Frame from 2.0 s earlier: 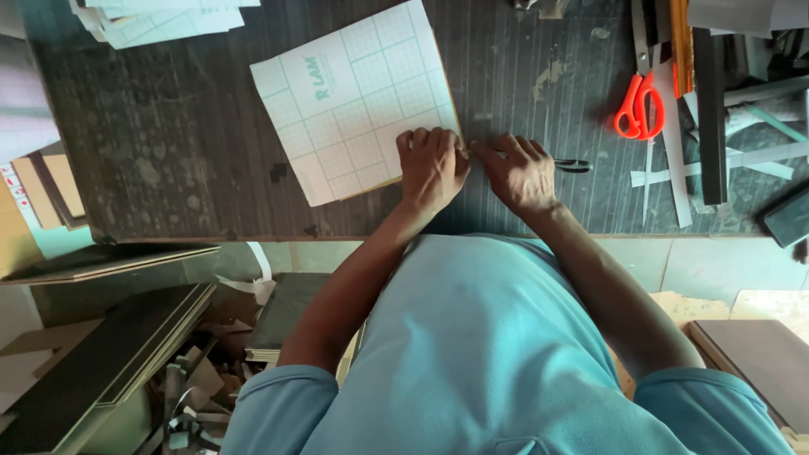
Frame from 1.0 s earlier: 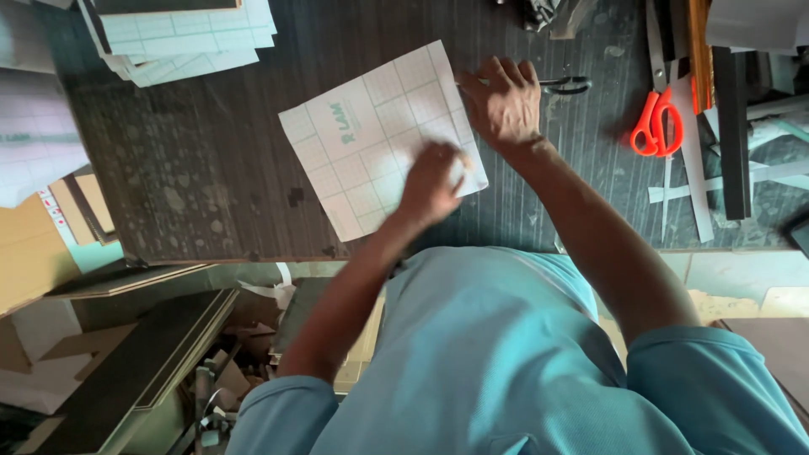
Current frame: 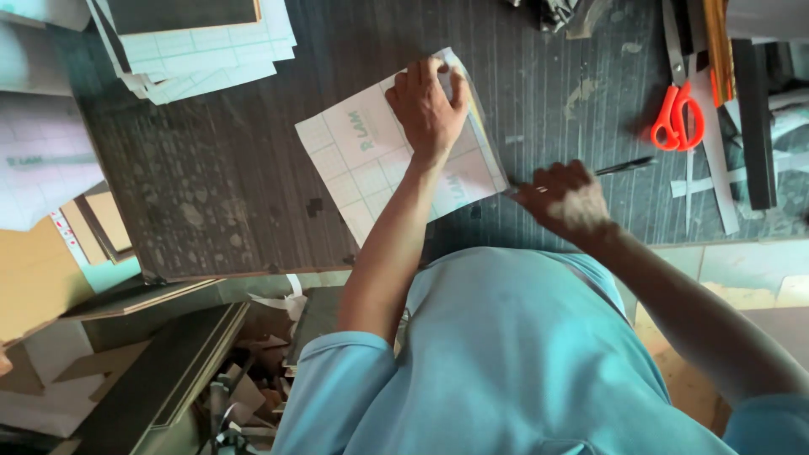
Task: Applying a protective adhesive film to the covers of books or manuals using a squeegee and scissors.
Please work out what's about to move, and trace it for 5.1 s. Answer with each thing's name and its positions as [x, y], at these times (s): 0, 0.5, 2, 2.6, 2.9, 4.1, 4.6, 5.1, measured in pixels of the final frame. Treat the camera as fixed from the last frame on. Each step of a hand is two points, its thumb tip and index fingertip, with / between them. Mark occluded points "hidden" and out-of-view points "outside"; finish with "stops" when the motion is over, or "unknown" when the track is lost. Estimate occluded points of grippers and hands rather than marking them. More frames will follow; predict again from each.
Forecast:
grid-backed laminating film sheet: [399, 149] [399, 149] [425, 161] [421, 198] [405, 215] [419, 173] [417, 160] [411, 149]
black-handled scissor blade: [588, 176] [614, 169] stops
left hand: [457, 67]/[440, 71] [455, 69]/[448, 77] [467, 101]/[469, 64] [500, 242]/[498, 228] [479, 167]/[463, 156] [465, 78]/[456, 76] [463, 77]/[455, 71] [506, 223]/[519, 186]
right hand: [522, 189]/[527, 185] [490, 188]/[495, 158] [526, 219]/[525, 212] [507, 259]/[521, 227] [522, 225]/[530, 215] [514, 195]/[537, 183] [534, 221]/[518, 186] [533, 230]/[517, 193]

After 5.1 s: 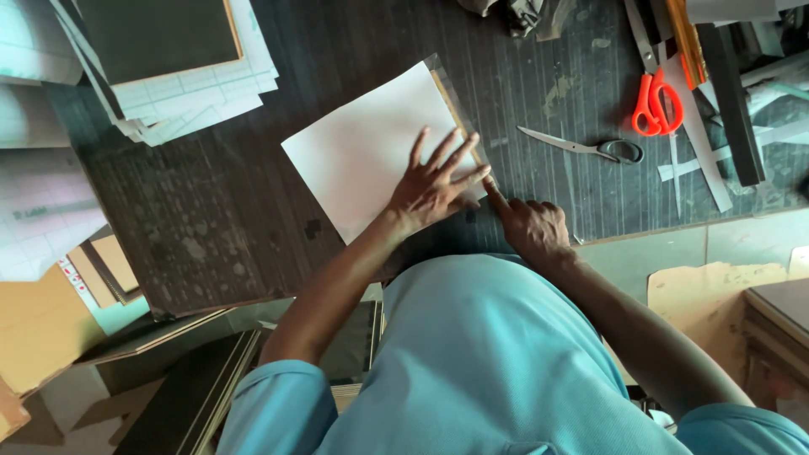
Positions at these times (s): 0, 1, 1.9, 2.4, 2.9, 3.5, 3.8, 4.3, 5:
grid-backed laminating film sheet: [383, 149] [392, 155] [417, 168] [369, 122] [252, 69] [250, 41] stops
colourful printed board with dark back: [453, 111] [453, 111] [466, 139] [426, 132] [145, 22] outside stops
grid-backed laminating film sheet: hidden hidden hidden hidden hidden outside outside outside [486, 99]
green printed board with dark back: hidden hidden hidden hidden hidden outside outside outside [490, 243]
left hand: [480, 207]/[488, 169] [404, 144]/[376, 118] [377, 238]/[379, 230] [325, 211]/[316, 218] [172, 128]/[163, 92] [325, 190]/[301, 172] [329, 198]/[304, 179] [330, 195]/[307, 179] [359, 201]/[347, 160]
right hand: [509, 211]/[488, 177] [511, 209]/[492, 178] [515, 204]/[498, 182] [520, 201]/[501, 184] [521, 209]/[508, 188] outside outside outside [598, 128]/[598, 128]

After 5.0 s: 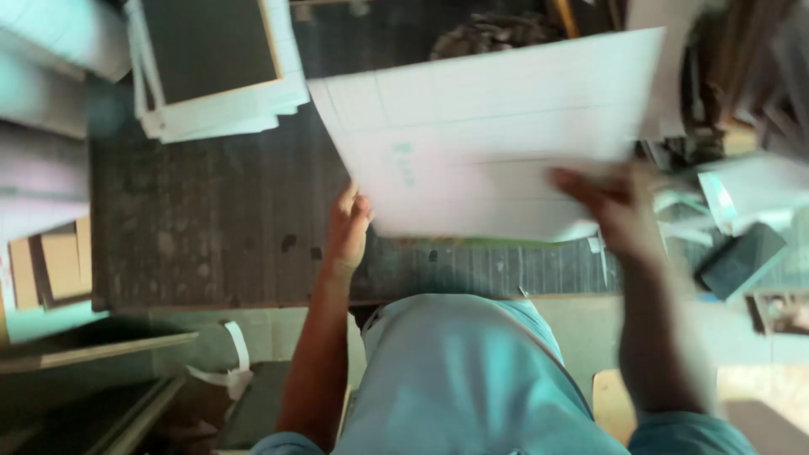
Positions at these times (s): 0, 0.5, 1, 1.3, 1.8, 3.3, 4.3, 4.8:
black-handled scissor blade: [541, 216] [541, 216] [541, 216] [541, 216] [541, 216] hidden [510, 243] [511, 233]
crumpled checked cloth: [493, 35] [493, 35] [479, 56] [375, 227] [434, 164] [517, 117] stops
grid-backed laminating film sheet: [487, 139] [391, 191] [387, 179] [398, 167] [393, 179] [416, 194] [359, 200] [355, 187]
green printed board with dark back: [468, 240] [413, 225] stops
left hand: [362, 196]/[360, 165] [349, 226]/[342, 226] [358, 228]/[350, 228] [363, 221]/[354, 220] [362, 222]/[353, 225] [367, 235]/[357, 236] [380, 233]/[361, 202] [427, 220]/[403, 176]
right hand: [564, 185]/[565, 191] [501, 102]/[532, 87] [500, 57]/[517, 29] [404, 242]/[405, 231] [465, 208]/[474, 193] [542, 193]/[540, 175] [467, 227]/[463, 215] [466, 237]/[459, 228]

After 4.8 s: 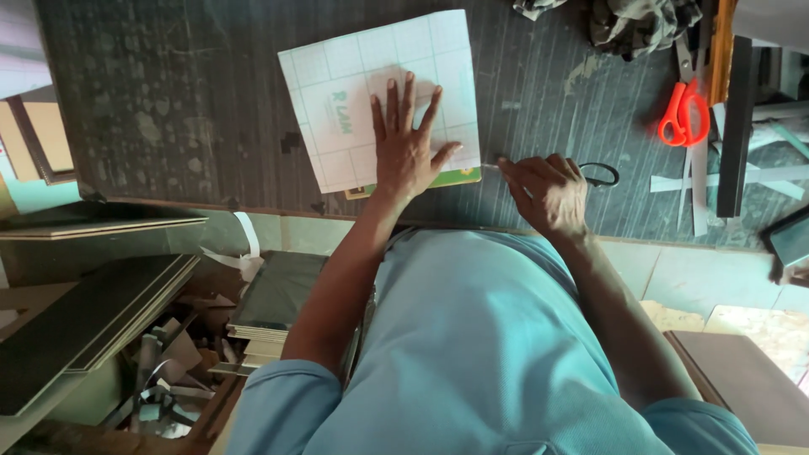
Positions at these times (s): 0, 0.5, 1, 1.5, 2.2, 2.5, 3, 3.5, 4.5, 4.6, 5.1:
black-handled scissor blade: [562, 172] [560, 169] [560, 170] [559, 169] [555, 175] [560, 182] [565, 183] [568, 167] [569, 64] [570, 66] [607, 184]
grid-backed laminating film sheet: [379, 101] [379, 101] [379, 100] [376, 100] [382, 101] [386, 97] [388, 98] [398, 104] [400, 116] [398, 116] [414, 109]
left hand: [462, 147]/[438, 89] [463, 154]/[436, 88] [463, 158]/[434, 83] [473, 165]/[430, 74] [472, 171]/[439, 86] [476, 167]/[467, 158] [477, 168]/[476, 156] [481, 176]/[480, 168] [466, 127]/[469, 84] [471, 90]/[459, 78] [487, 50]/[477, 52]
right hand: [509, 175]/[503, 163] [505, 173]/[500, 163] [502, 173]/[500, 165] [505, 174]/[499, 166] [511, 174]/[500, 164] [513, 169]/[508, 163] [504, 169]/[495, 159] [504, 145]/[496, 130] [493, 46]/[495, 46] [489, 52]/[495, 56] [530, 175]/[533, 176]

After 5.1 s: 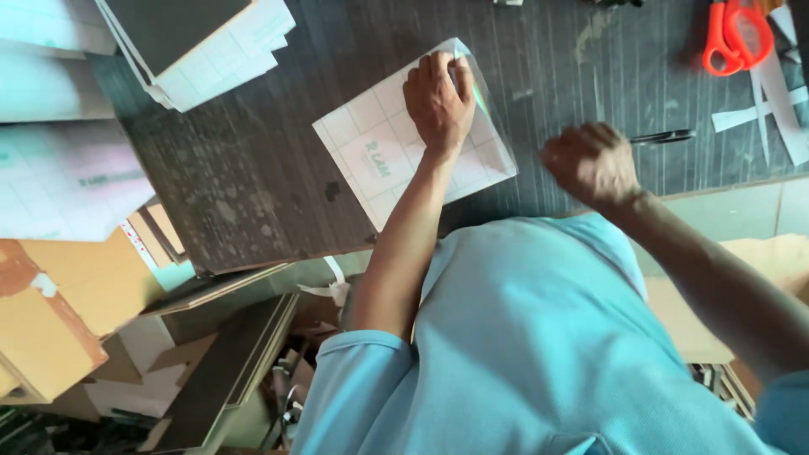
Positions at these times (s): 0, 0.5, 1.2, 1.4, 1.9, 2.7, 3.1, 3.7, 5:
black-handled scissor blade: [632, 140] [629, 117] stops
grid-backed laminating film sheet: [412, 136] [408, 145] [407, 145] [407, 142] [417, 140] [384, 162] [404, 205] [425, 157] [428, 158]
left hand: [461, 58]/[453, 64] [458, 62]/[450, 60] [458, 70]/[451, 72] [467, 138]/[482, 118] [460, 101]/[470, 55] [470, 196]/[469, 164] [408, 202]/[386, 204] [464, 74]/[456, 74] [464, 74]/[456, 70]
right hand: [546, 158]/[549, 157] [504, 181]/[500, 145] [500, 176]/[488, 137] [505, 169]/[493, 126] [515, 189]/[508, 157] [475, 193]/[481, 188] [486, 201]/[508, 171] [513, 185]/[521, 192] [515, 189]/[517, 164]

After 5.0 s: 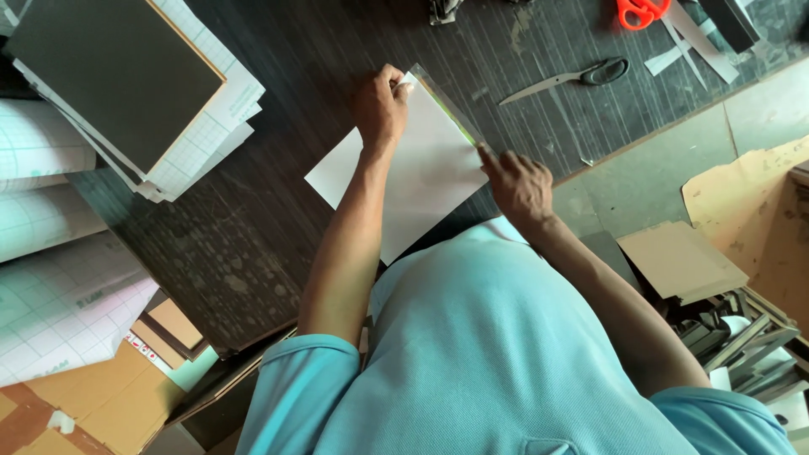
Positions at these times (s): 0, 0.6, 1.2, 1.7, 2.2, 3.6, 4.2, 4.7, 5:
grid-backed laminating film sheet: [402, 167] [402, 162] [422, 171] [419, 165] [407, 149] [235, 58] stops
green printed board with dark back: [453, 119] [453, 119] [453, 119] [453, 119] [464, 95] [115, 30] stops
left hand: [410, 83]/[401, 82] [470, 157]/[474, 138] [434, 120]/[442, 85] [407, 137]/[387, 98] [379, 198]/[377, 197] [240, 154]/[215, 115] [565, 8]/outside outside outside
right hand: [489, 168]/[482, 145] [511, 191]/[495, 158] [515, 197]/[508, 163] [515, 187]/[503, 159] [510, 159]/[494, 142] [566, 157]/[560, 137] outside outside outside

